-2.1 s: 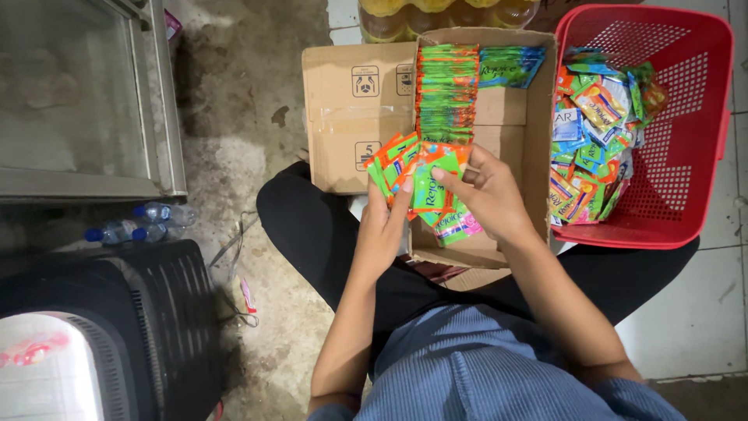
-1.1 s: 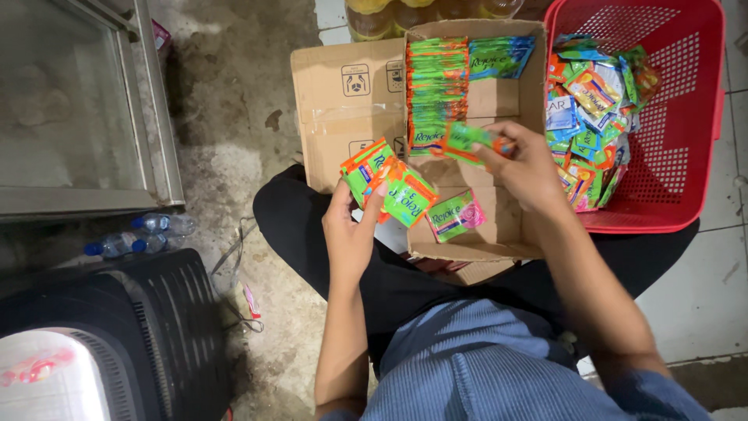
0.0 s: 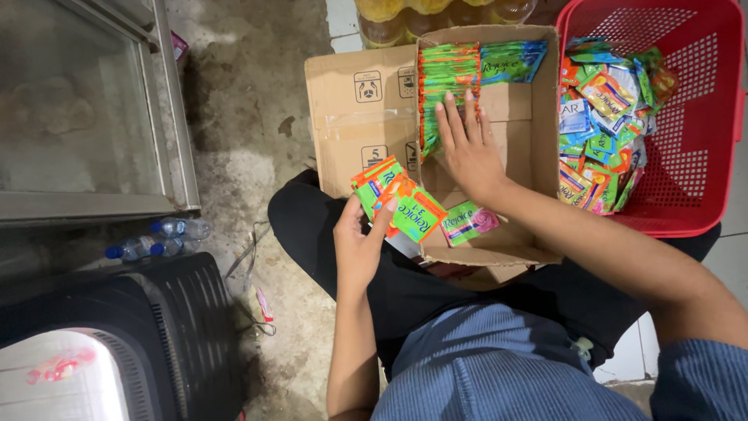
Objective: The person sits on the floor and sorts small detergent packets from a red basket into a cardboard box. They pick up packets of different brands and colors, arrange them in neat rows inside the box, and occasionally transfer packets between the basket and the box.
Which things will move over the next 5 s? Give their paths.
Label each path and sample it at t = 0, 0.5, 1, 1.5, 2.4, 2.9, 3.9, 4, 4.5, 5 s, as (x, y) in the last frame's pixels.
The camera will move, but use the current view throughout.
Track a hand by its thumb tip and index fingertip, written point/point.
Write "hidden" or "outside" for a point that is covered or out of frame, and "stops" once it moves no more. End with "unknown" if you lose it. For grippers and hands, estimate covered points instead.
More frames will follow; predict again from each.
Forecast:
bunch of green and orange Rejoice sachets: (385, 188) (385, 188) (396, 178) (386, 191) (390, 193) (390, 196) (456, 167) (448, 155) (387, 122) (398, 125)
green and orange Rejoice sachet: (416, 214) (416, 213) (426, 203) (463, 145) (440, 151) (439, 151) hidden hidden hidden hidden
green and orange Rejoice sachet: hidden hidden hidden (387, 191) (391, 193) (391, 196) (492, 155) (515, 138) (443, 175) (438, 184)
green and orange Rejoice sachet: hidden hidden hidden hidden hidden hidden hidden (449, 155) (390, 122) (400, 125)
left hand: (393, 203)/(387, 187) (393, 202)/(387, 184) (407, 197)/(402, 180) (387, 195)/(373, 173) (389, 195)/(382, 179) (390, 197)/(382, 182) (447, 172)/(442, 141) (435, 161)/(429, 131) (373, 128)/(362, 108) (384, 129)/(374, 110)
right hand: (440, 153)/(441, 106) (438, 160)/(438, 108) (428, 197)/(428, 163) (468, 153)/(472, 141) (450, 165)/(453, 150) (444, 160)/(450, 120) (504, 155)/(505, 148) (518, 139)/(519, 130) (450, 188)/(450, 158) (445, 198)/(442, 160)

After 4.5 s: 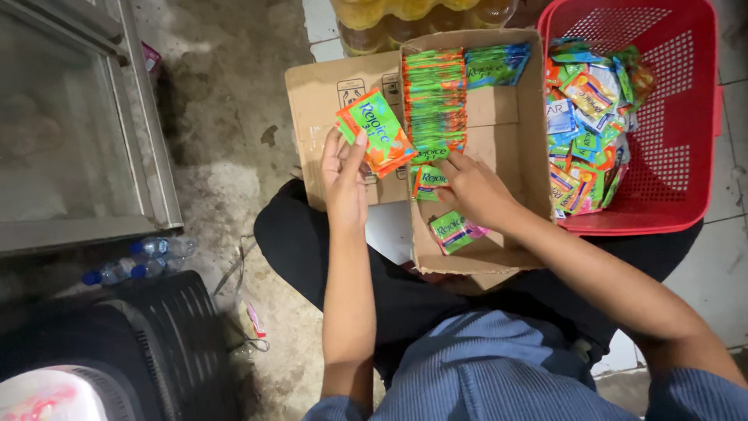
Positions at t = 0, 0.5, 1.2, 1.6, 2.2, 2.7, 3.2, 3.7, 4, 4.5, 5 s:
bunch of green and orange Rejoice sachets: (374, 132) (385, 135) (389, 139) stops
green and orange Rejoice sachet: (432, 182) (427, 192) (436, 159) hidden hidden hidden hidden hidden hidden hidden hidden
green and orange Rejoice sachet: (378, 132) (388, 135) (395, 140) stops
left hand: (361, 140)/(348, 118) (371, 140)/(360, 119) (382, 142)/(366, 118) (380, 143)/(366, 120) (380, 142)/(367, 117) (383, 143)/(371, 120) (382, 142)/(370, 119) (380, 142)/(370, 121) (377, 143)/(366, 118) stops
right hand: (440, 195)/(439, 165) (435, 205)/(431, 167) (445, 169)/(431, 140) (428, 176)/(423, 152) (429, 197)/(423, 147) (433, 167)/(423, 143) (429, 163)/(417, 122) (426, 163)/(463, 84) (424, 164)/(471, 81) (430, 162)/(484, 83) (433, 162)/(487, 83)

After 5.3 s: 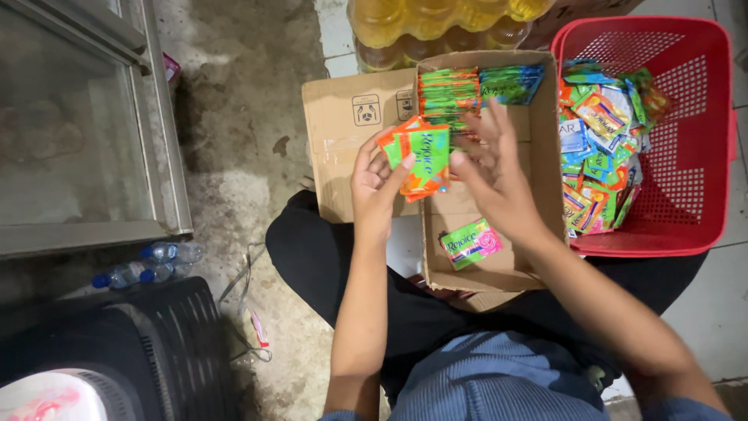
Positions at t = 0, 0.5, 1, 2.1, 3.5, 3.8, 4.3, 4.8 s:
bunch of green and orange Rejoice sachets: (415, 158) (410, 160) (391, 154) (416, 161) (402, 152) (456, 175) (464, 152) (460, 166)
green and orange Rejoice sachet: (424, 159) (487, 131) (456, 163) hidden hidden hidden hidden hidden
green and orange Rejoice sachet: hidden (416, 165) (397, 157) (426, 170) (448, 176) (451, 178) (457, 181) hidden
left hand: (410, 163)/(391, 131) (402, 160)/(391, 140) (377, 150)/(369, 135) (412, 163)/(394, 141) (391, 155)/(383, 145) (441, 202)/(451, 193) (444, 208)/(431, 142) (435, 175)/(434, 157)
right hand: (457, 170)/(492, 107) (489, 144)/(484, 138) (458, 184)/(464, 175) (446, 184)/(459, 148) (454, 171)/(461, 156) (479, 158)/(451, 159) (472, 162)/(474, 146) (491, 162)/(484, 155)

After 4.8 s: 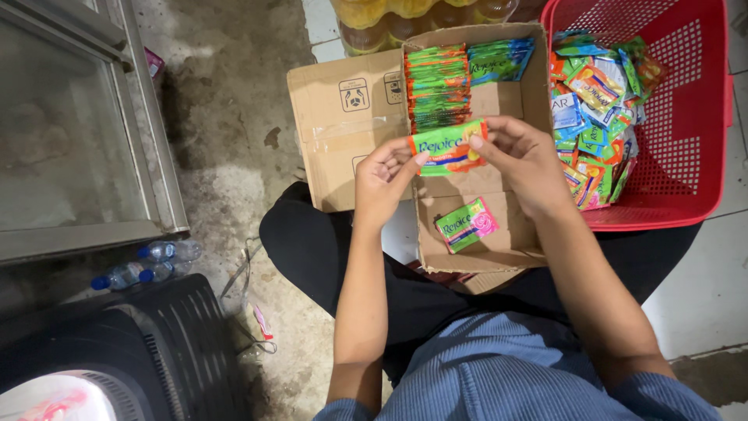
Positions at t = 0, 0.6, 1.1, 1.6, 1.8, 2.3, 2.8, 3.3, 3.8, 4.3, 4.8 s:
bunch of green and orange Rejoice sachets: (449, 147) (449, 156) (435, 157) (434, 161) (444, 160) stops
green and orange Rejoice sachet: hidden hidden hidden hidden (555, 63) (555, 63) (555, 63) (555, 63) (555, 63) (536, 65) (545, 86)
left hand: (424, 158)/(421, 139) (411, 141)/(410, 126) (407, 135)/(409, 125) (416, 135)/(416, 123) (440, 146)/(436, 123) (596, 176)/(616, 146) (573, 163)/(588, 130) (579, 160)/(579, 129) (578, 163)/(568, 136) stops
right hand: (479, 141)/(472, 134) (462, 164)/(468, 148) (438, 166)/(457, 142) (438, 171)/(454, 111) (473, 185)/(490, 127) (585, 172)/(592, 152) (559, 160)/(567, 149) (588, 148)/(595, 146) (604, 127)/(590, 137) (525, 107)/(524, 63) (538, 103)/(537, 100)

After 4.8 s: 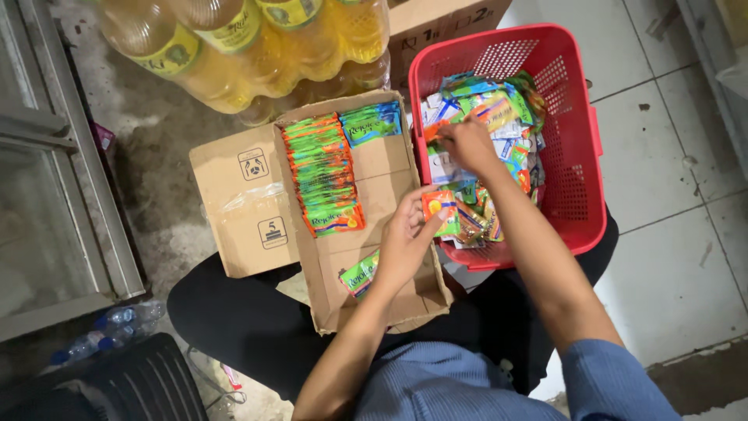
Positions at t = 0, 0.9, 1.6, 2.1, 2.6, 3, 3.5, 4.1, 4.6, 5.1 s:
small bunch of green and orange Rejoice sachets: (442, 213) (450, 213) (307, 213) (260, 227) (253, 231) (255, 231) (268, 233) (291, 244) (264, 240) (261, 244)
green and orange Rejoice sachet: (439, 130) (476, 212) (391, 214) (327, 231) hidden hidden hidden hidden hidden hidden
green and orange Rejoice sachet: hidden hidden (318, 202) (267, 217) (260, 222) (261, 223) (273, 225) (341, 217) (345, 225) (342, 224)
left hand: (444, 214)/(436, 189) (449, 228)/(433, 188) (307, 228)/(283, 195) (261, 247)/(238, 221) (251, 251)/(230, 227) (253, 251)/(234, 227) (265, 251)/(248, 227) (285, 253)/(276, 236) (253, 248)/(246, 232) (248, 252)/(240, 235)
right hand: (443, 142)/(442, 139) (480, 207)/(486, 184) (402, 209)/(403, 192) (350, 233)/(339, 224) (342, 229)/(314, 202) (343, 226)/(312, 200) (344, 230)/(315, 199) (347, 214)/(351, 202) (343, 241)/(350, 220) (352, 236)/(343, 213)

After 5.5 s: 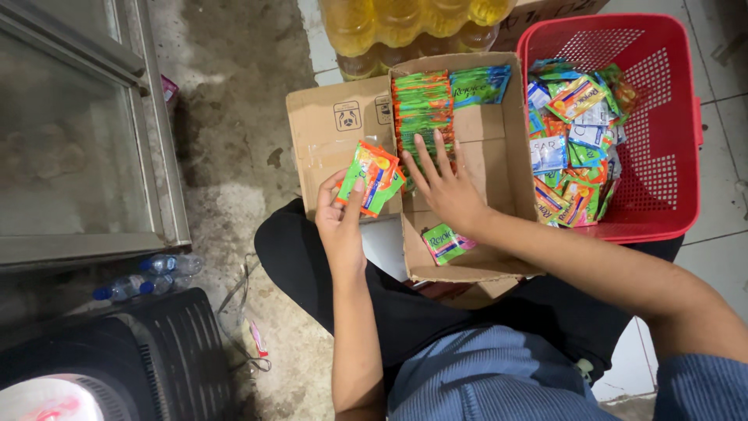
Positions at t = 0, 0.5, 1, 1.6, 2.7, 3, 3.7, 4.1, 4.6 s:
small bunch of green and orange Rejoice sachets: (372, 179) (375, 182) (377, 182) (376, 183) (423, 214) (360, 208) (366, 205) stops
green and orange Rejoice sachet: (373, 178) (376, 180) (377, 181) (376, 182) (433, 200) (428, 189) (420, 182) hidden hidden
left hand: (360, 185)/(350, 169) (363, 186)/(353, 172) (366, 187)/(355, 172) (366, 187)/(358, 173) (418, 211)/(411, 191) (362, 204)/(349, 191) (366, 202)/(354, 186) (367, 203)/(357, 189) (371, 204)/(360, 189)
right hand: (431, 185)/(407, 151) (423, 208)/(459, 130) (421, 196)/(437, 126) (422, 191)/(418, 132) (454, 198)/(448, 179) (436, 192)/(440, 177) (427, 192)/(435, 167) (431, 188)/(410, 151) (418, 189)/(406, 150)

